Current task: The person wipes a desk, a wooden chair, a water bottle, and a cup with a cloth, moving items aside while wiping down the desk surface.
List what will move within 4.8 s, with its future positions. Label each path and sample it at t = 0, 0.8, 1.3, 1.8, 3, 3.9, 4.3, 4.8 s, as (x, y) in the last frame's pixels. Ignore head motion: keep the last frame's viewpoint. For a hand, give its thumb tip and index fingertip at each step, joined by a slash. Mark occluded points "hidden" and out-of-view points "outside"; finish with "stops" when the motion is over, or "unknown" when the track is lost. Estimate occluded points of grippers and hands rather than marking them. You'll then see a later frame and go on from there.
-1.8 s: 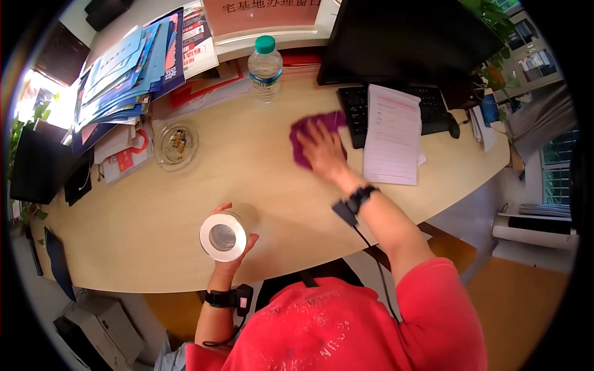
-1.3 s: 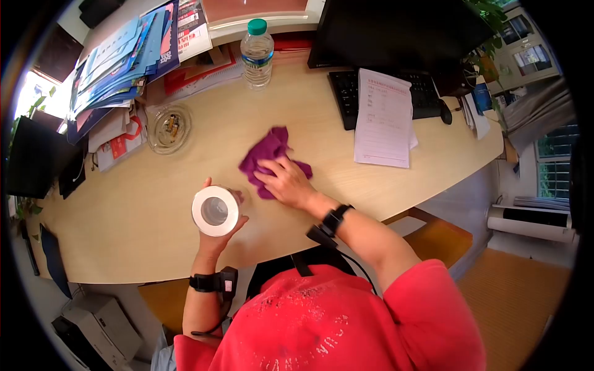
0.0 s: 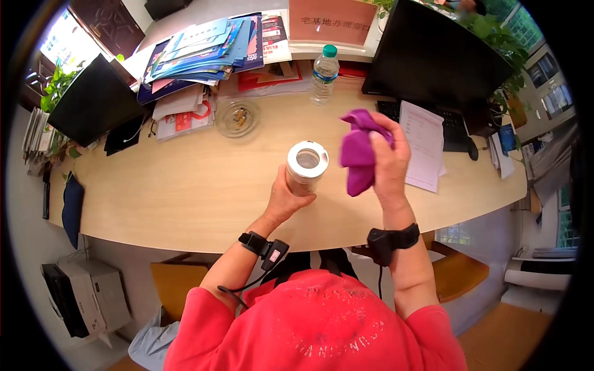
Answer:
purple cloth: (360, 150) (324, 173) (366, 156) (342, 176) (329, 175) (378, 183) (383, 199) (352, 186)
glass tea tumbler with silver lid: (304, 169) (307, 149) (336, 160) (322, 150) (415, 179) (420, 156) (415, 145) (392, 149)
left hand: (314, 194)/(297, 165) (328, 184)/(309, 150) (339, 195)/(318, 150) (324, 170)/(313, 146) (355, 200)/(341, 171) (382, 165)/(390, 161) (373, 172)/(391, 174) (347, 165)/(358, 163)
right hand: (370, 138)/(368, 122) (315, 176)/(325, 139) (355, 128)/(336, 123) (336, 178)/(341, 151) (423, 182)/(426, 162) (421, 163)/(421, 146) (434, 147)/(426, 130) (375, 160)/(392, 142)

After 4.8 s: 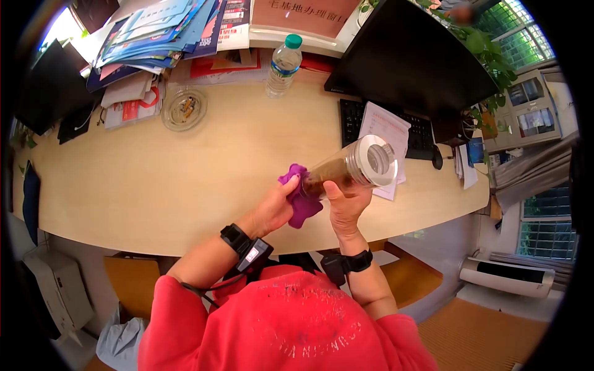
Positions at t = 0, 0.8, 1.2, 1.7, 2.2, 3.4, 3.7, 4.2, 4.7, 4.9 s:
purple cloth: (301, 197) (238, 199) (222, 193) (225, 141) (219, 125) (104, 159) (118, 149) (133, 154) (137, 153) (127, 146)
glass tea tumbler with silver lid: (348, 170) (318, 89) (313, 87) (309, 80) stops
left hand: (296, 173)/(309, 171) (231, 196)/(238, 182) (217, 190)/(221, 178) (245, 158)/(235, 136) (224, 150)/(220, 130) (93, 147)/(89, 145) (135, 139)/(135, 133) (121, 153)/(122, 147) (136, 149)/(134, 144) (127, 142)/(125, 140)
right hand: (328, 178)/(350, 157) (296, 99)/(330, 86) (298, 112)/(316, 99) (314, 178)/(319, 163) (314, 183)/(317, 170) stops

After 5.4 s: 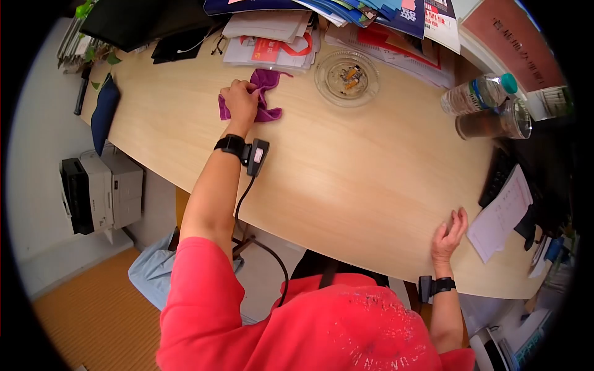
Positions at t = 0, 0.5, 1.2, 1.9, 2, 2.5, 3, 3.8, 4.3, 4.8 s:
purple cloth: (257, 96) (251, 96) (265, 88) (231, 104) (258, 126) (218, 119) (342, 178) (434, 223) (433, 258) (414, 273)
left hand: (254, 90)/(252, 87) (248, 89)/(244, 86) (283, 96)/(283, 79) (258, 118)/(251, 99) (278, 148)/(275, 125) (245, 132)/(234, 113) (344, 212)/(356, 194) (246, 201)/(227, 163) (241, 197)/(225, 161) (238, 191)/(225, 161)

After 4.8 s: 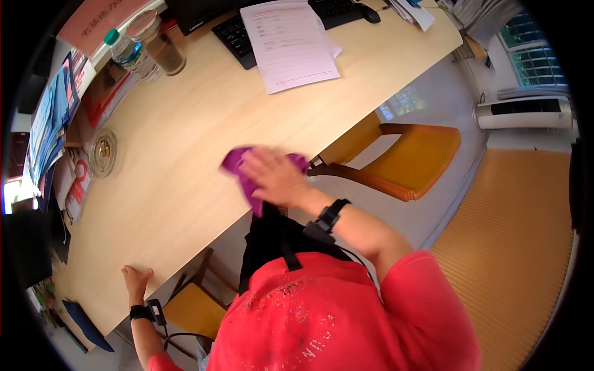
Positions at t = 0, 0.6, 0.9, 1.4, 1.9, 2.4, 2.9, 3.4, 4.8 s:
purple cloth: (260, 174) (246, 177) (218, 149) (171, 162) (119, 141) (114, 173) (111, 141) (124, 226) (118, 224)
glass ashtray: (103, 153) (103, 153) (103, 153) (104, 152) (107, 221) (110, 230) (109, 232) (114, 275) (130, 299)
left hand: (150, 272)/(128, 266) (152, 270)/(126, 266) (118, 234)/(120, 234) (101, 168)/(107, 167) (111, 234)/(114, 231) (116, 248)/(119, 243) (116, 249)/(118, 245) (126, 292)/(126, 286) (144, 315)/(143, 309)
right hand: (257, 188)/(251, 160) (241, 197)/(233, 166) (213, 171)/(204, 137) (169, 180)/(159, 148) (117, 150)/(111, 128) (115, 183)/(102, 177) (110, 150)/(101, 137) (131, 232)/(114, 224) (125, 240)/(108, 229)

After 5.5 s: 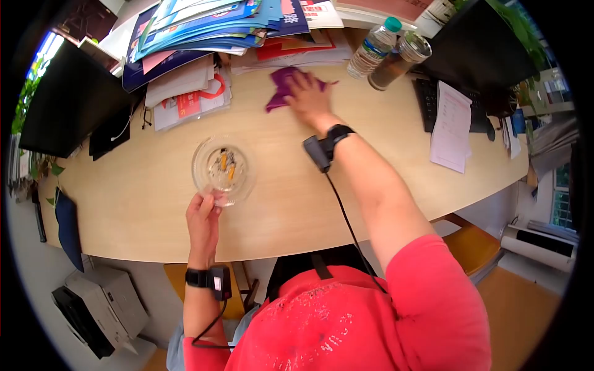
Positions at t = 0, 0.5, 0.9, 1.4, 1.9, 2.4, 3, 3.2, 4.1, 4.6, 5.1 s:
purple cloth: (293, 87) (394, 171) (391, 168) (355, 153) (281, 186) (227, 225) (228, 242) (233, 244) (164, 180) (149, 138) (148, 196)
glass ashtray: (225, 169) (283, 89) (317, 80) (326, 77) stops
left hand: (209, 195)/(214, 187) (267, 105)/(269, 106) (302, 91)/(304, 95) (193, 175)/(181, 164) (168, 231)/(151, 226) (166, 231)/(151, 225) (162, 231)/(148, 225) (162, 231)/(148, 225) (168, 234)/(149, 229) (149, 242)/(138, 232) (150, 243)/(140, 233)
right hand: (286, 102)/(288, 83) (388, 182)/(396, 161) (383, 181)/(396, 158) (328, 168)/(355, 136) (281, 200)/(267, 181) (233, 247)/(211, 230) (232, 264)/(209, 251) (246, 266)/(221, 252) (154, 189)/(148, 164) (142, 137)/(145, 124) (146, 206)/(135, 184)

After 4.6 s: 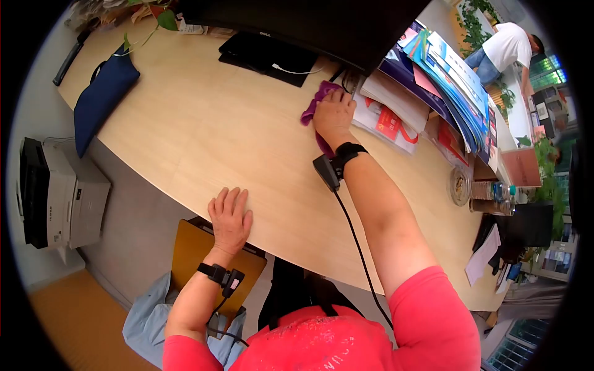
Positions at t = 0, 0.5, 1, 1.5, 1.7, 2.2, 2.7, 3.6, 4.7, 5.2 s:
purple cloth: (325, 111) (291, 166) (281, 147) (297, 212) (314, 191) (366, 189) (336, 178) (325, 242) (388, 189) (395, 214)
left hand: (248, 212)/(244, 191) (250, 213)/(244, 194) (248, 213)/(243, 201) (304, 205)/(288, 184) (331, 185)/(318, 159) (377, 185)/(385, 168) (344, 183)/(354, 158) (329, 261)/(341, 236) (398, 196)/(408, 176) (400, 222)/(414, 203)
right hand: (321, 104)/(331, 95) (275, 172)/(282, 140) (262, 152)/(275, 121) (397, 217)/(407, 203) (416, 235)/(431, 224) (416, 236)/(431, 224) (416, 236)/(431, 223) (416, 236)/(430, 224) (423, 239)/(430, 229) (432, 247)/(434, 241)

